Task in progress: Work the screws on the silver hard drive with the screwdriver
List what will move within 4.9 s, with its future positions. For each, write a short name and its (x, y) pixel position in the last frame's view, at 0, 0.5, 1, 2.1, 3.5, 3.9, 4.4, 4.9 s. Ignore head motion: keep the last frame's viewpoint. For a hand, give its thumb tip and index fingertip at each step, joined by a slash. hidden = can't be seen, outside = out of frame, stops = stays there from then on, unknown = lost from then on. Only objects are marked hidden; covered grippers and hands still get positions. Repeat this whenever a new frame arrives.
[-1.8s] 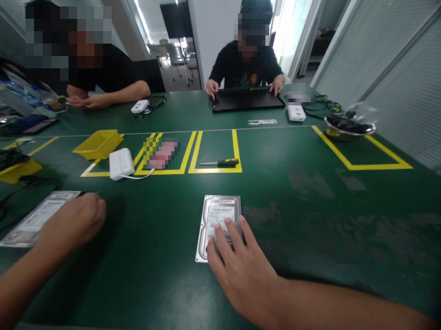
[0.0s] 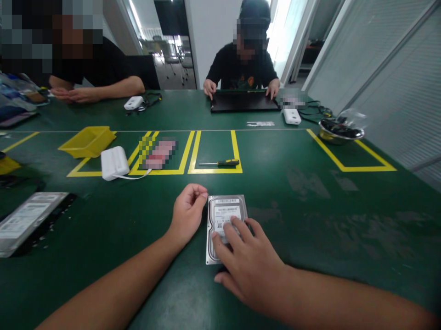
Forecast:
green and yellow screwdriver: (223, 163) (223, 163) (219, 164) (243, 162) (253, 166) (257, 166) stops
right hand: (215, 276)/(212, 236) (231, 194)/(236, 196) (232, 162)/(230, 162) (249, 137)/(245, 138) (256, 152)/(245, 148) (262, 148)/(252, 145) stops

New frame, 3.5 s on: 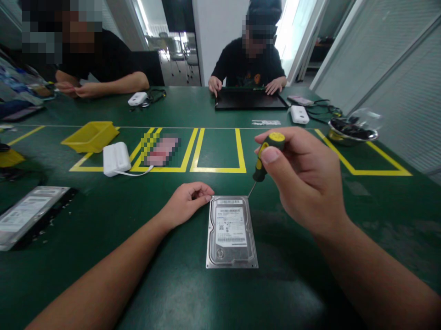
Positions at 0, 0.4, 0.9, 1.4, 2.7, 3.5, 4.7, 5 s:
green and yellow screwdriver: (263, 167) (268, 166) (273, 166) (270, 167) (268, 169) (266, 170) (233, 172) (227, 176)
right hand: (266, 150)/(254, 146) (275, 146)/(262, 143) (278, 144)/(265, 143) (275, 147)/(263, 145) (274, 150)/(262, 146) (270, 153)/(257, 147) (237, 160)/(236, 148) (232, 166)/(229, 155)

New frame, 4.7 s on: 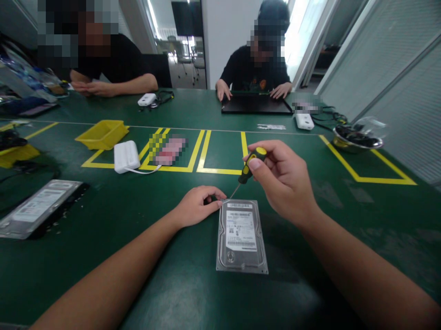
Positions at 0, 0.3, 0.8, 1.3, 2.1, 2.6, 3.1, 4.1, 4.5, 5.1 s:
green and yellow screwdriver: (246, 173) (238, 176) (236, 177) (237, 177) (236, 178) (234, 181) (235, 179) (230, 178) (225, 181) (225, 175)
right hand: (250, 162)/(248, 150) (243, 167)/(241, 157) (239, 169)/(238, 160) (239, 168)/(238, 160) (237, 171)/(235, 162) (233, 180)/(232, 170) (238, 174)/(236, 167) (235, 174)/(224, 167) (224, 173)/(217, 176) (230, 163)/(219, 160)

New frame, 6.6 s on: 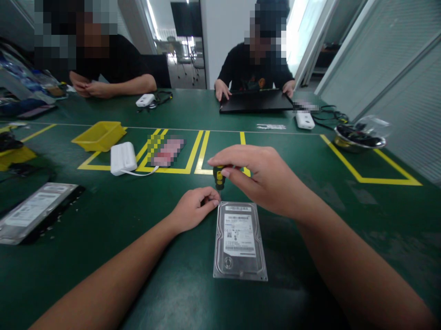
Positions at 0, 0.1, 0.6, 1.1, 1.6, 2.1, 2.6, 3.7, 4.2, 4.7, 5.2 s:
right hand: (230, 169)/(210, 167) (230, 169)/(209, 170) (224, 170)/(213, 172) (232, 169)/(212, 174) (224, 171)/(216, 174) (232, 168)/(216, 174) (224, 171)/(218, 173) (221, 175)/(218, 178) (222, 175)/(216, 177) (222, 177)/(210, 181) (218, 180)/(212, 181)

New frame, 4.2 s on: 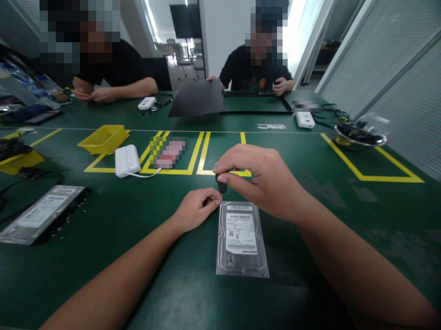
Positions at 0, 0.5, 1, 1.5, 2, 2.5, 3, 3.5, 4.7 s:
green and yellow screwdriver: (223, 185) (218, 186) (218, 187) (217, 188) (216, 189) (219, 191) (219, 194) stops
right hand: (223, 176)/(218, 177) (223, 178)/(212, 181) (219, 180)/(214, 181) (218, 181)/(212, 179) (221, 180)/(210, 183) (221, 180)/(215, 179) (221, 182)/(214, 183) (217, 186)/(212, 185) (221, 184)/(214, 188)

